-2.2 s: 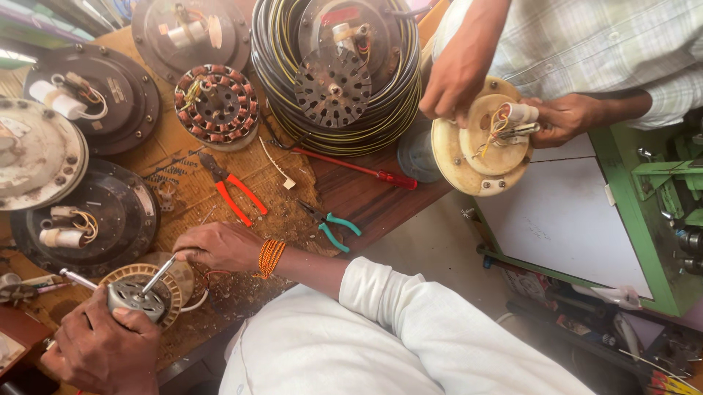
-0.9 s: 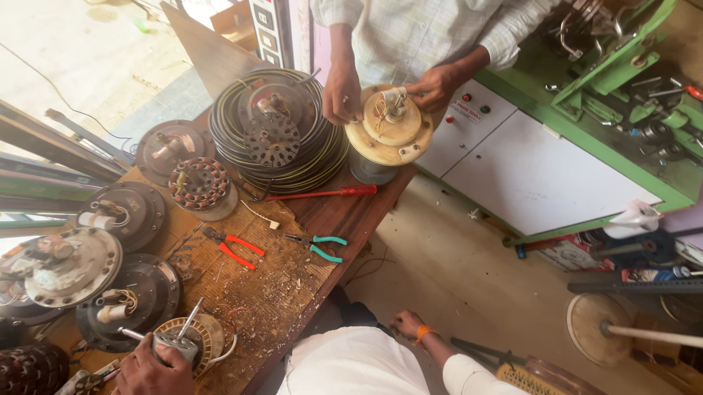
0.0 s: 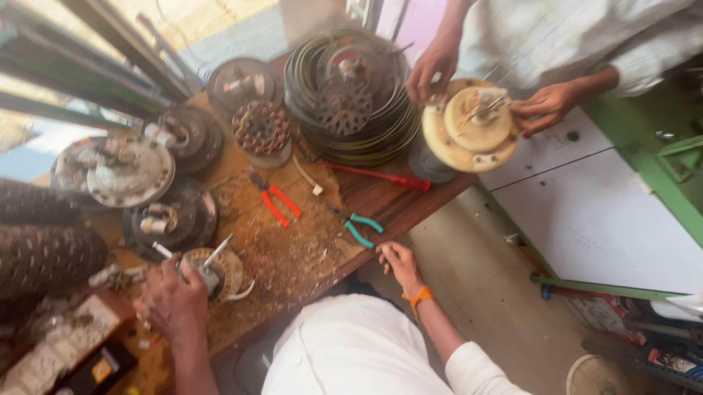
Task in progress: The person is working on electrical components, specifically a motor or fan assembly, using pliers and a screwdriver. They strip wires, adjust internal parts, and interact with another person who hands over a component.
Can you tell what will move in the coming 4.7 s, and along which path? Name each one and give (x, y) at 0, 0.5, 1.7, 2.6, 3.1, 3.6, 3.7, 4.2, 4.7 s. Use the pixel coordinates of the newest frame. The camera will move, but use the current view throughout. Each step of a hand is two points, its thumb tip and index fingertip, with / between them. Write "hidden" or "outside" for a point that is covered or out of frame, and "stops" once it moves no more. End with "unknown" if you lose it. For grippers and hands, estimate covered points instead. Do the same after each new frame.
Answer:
small grey motor with steel shaft: (196, 276) (189, 298) (195, 284) (189, 290) (190, 283) (186, 285) (188, 284) (194, 282) (196, 280)
left hand: (184, 263)/(175, 256) (170, 303)/(167, 285) (183, 273)/(178, 271) (186, 281)/(171, 272) (186, 278)/(173, 265) (187, 275)/(175, 263) stops
right hand: (385, 244)/(378, 251) (371, 249)/(368, 255) (357, 237)/(352, 247) (225, 245)/(243, 254) (218, 243)/(233, 255) (223, 243)/(243, 258) stops

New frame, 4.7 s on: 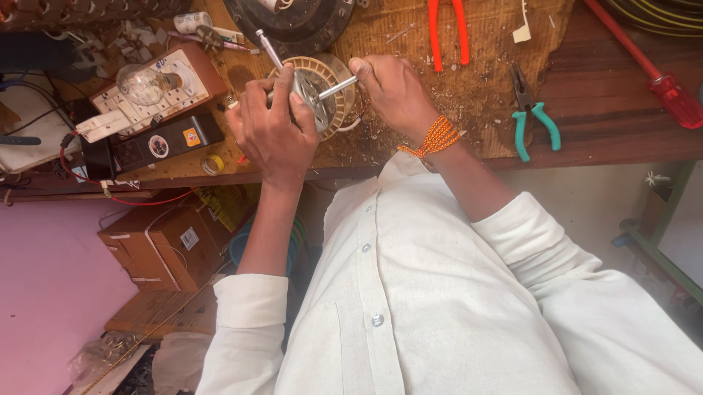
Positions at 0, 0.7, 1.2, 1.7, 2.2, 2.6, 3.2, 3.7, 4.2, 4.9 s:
small grey motor with steel shaft: (300, 101) (300, 102) (301, 102) (300, 104) (300, 109) (294, 125) (257, 89) (263, 78) outside hidden
beige plastic spool: (327, 92) (327, 92) (327, 92) (327, 92) (327, 92) (327, 92) (327, 92) (327, 92) (327, 92) (416, 85)
left hand: (294, 97)/(286, 67) (296, 98)/(286, 68) (293, 102)/(286, 68) (298, 102)/(290, 71) (303, 109)/(292, 77) (294, 123)/(283, 100) (286, 154)/(286, 141) (317, 139)/(318, 128) (336, 130)/(336, 120) (407, 126)/(415, 84)
right hand: (354, 58)/(372, 86) (350, 64)/(368, 79) (353, 76)/(357, 77) (353, 68)/(369, 79) (357, 77)/(367, 81) (348, 114)/(352, 104) (291, 133)/(222, 46) (290, 118)/(240, 33) outside unknown

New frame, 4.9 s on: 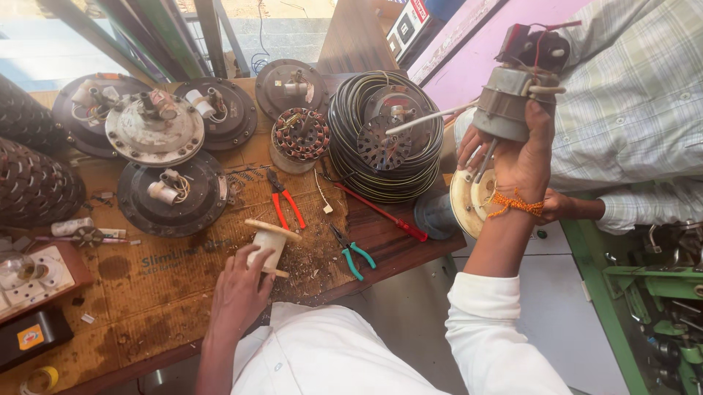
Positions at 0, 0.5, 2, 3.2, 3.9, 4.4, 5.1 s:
small grey motor with steel shaft: (513, 101) (561, 36) (435, 93) (449, 110) stops
beige plastic spool: (269, 248) (247, 253) (230, 296) (237, 283) (188, 306) (112, 282) (135, 251)
left hand: (269, 279)/(268, 251) (243, 294)/(244, 276) (228, 322)/(215, 305) (182, 308)/(183, 302) (151, 317)/(148, 309) (97, 332)/(118, 307) (216, 312)/(219, 306)
right hand: (540, 104)/(527, 85) (598, 32)/(572, 22) (428, 109)/(446, 79) (549, 148)/(552, 134) (482, 174)/(492, 191) (456, 174)/(461, 184) (559, 191)/(536, 191)

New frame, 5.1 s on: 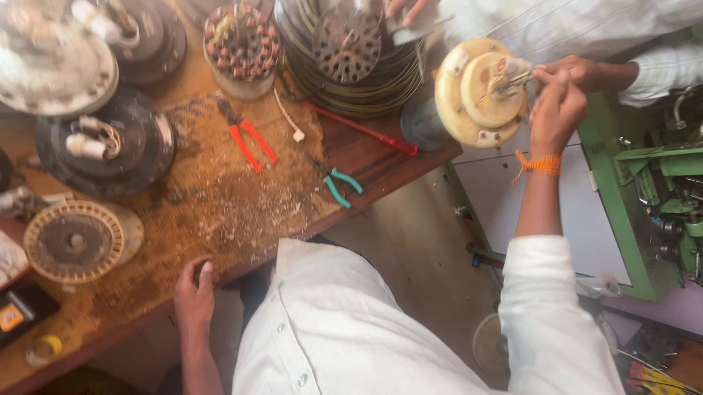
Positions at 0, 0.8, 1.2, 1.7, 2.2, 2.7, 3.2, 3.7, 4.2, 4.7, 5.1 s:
cream ceiling fan motor housing: (482, 93) (476, 100) (461, 112) (448, 126) (451, 124) (452, 126) (467, 141) (299, 185) (184, 224) (154, 224) (162, 226)
silver cylindrical capacitor with wires: (516, 68) (515, 75) (502, 89) (488, 101) (490, 101) (490, 102) (495, 127) (304, 165) (151, 225) (113, 218) (129, 216)
left hand: (208, 268)/(210, 261) (235, 245)/(231, 239) (240, 237)/(239, 231) (423, 117)/(415, 97) (470, 96)/(458, 83) (480, 93)/(473, 76) (477, 130)/(474, 99) (240, 244)/(246, 187) (137, 337)/(119, 283) (129, 334)/(85, 289) (128, 321)/(99, 297)
right hand: (564, 75)/(537, 79) (534, 135)/(497, 114) (510, 146)/(497, 129) (503, 158)/(492, 136) (495, 164)/(496, 143) (487, 156)/(485, 138) (499, 178)/(502, 161) (371, 209)/(355, 182) (236, 221)/(213, 193) (207, 214)/(184, 182) (203, 189)/(196, 155)

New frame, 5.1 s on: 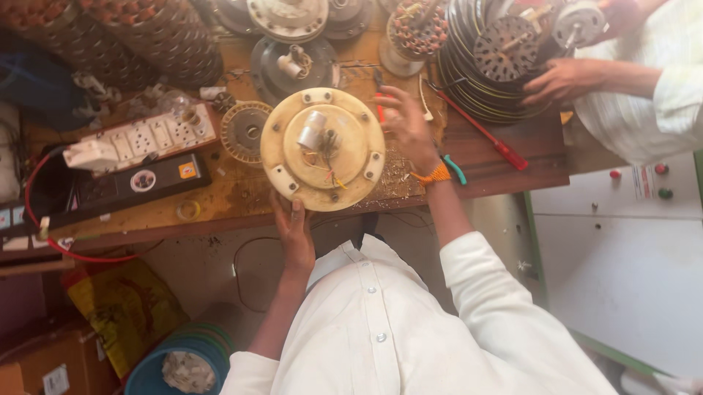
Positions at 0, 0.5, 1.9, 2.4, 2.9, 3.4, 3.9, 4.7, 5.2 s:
silver cylindrical capacitor with wires: (312, 129) (314, 126) (352, 229) (363, 225) hidden hidden hidden hidden hidden
left hand: (298, 198)/(276, 178) (311, 167)/(316, 142) (327, 230)/(331, 217) (336, 160)/(344, 154) (342, 159)/(350, 148) (347, 156)/(353, 146) (353, 158)/(357, 147) (317, 156)/(317, 148) (312, 155)/(313, 141)
right hand: (390, 114)/(386, 93) (436, 151)/(428, 146) (338, 207)/(332, 213) (358, 191)/(343, 208) (364, 188)/(346, 198) (382, 202)/(364, 217) (441, 288)/(426, 291) (424, 197)/(424, 202) (395, 144)/(386, 139)

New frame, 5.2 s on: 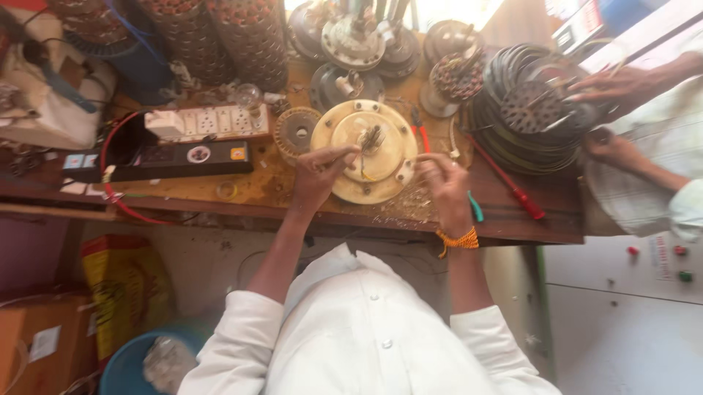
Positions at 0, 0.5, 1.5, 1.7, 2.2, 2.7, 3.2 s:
left hand: (353, 155)/(356, 143) (338, 151)/(341, 143) (357, 178)/(353, 174) (344, 175)/(341, 172) (330, 169)/(332, 165) (342, 181)/(333, 166) (368, 177)/(345, 160)
right hand: (425, 164)/(416, 159) (367, 235)/(368, 230) (447, 166)/(435, 160) (460, 169)/(450, 163) (475, 165)/(466, 160) (472, 164)/(462, 159) (484, 167)/(475, 161)

